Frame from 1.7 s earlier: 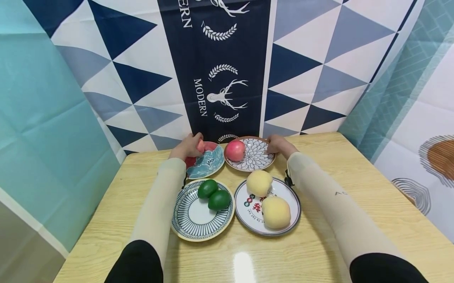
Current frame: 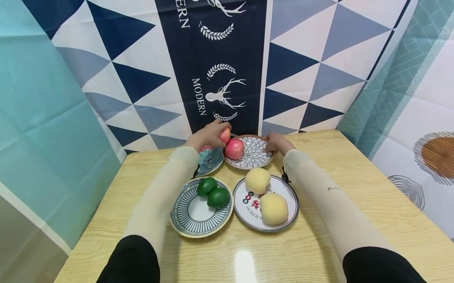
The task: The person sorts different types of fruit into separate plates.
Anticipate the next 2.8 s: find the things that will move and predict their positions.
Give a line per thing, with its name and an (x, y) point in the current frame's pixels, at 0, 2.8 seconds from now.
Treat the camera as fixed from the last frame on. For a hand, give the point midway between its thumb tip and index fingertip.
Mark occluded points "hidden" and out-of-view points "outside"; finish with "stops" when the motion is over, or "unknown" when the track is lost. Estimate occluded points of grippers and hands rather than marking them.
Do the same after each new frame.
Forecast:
red apple: (223, 135) (253, 149)
left hand: (236, 138) (265, 140)

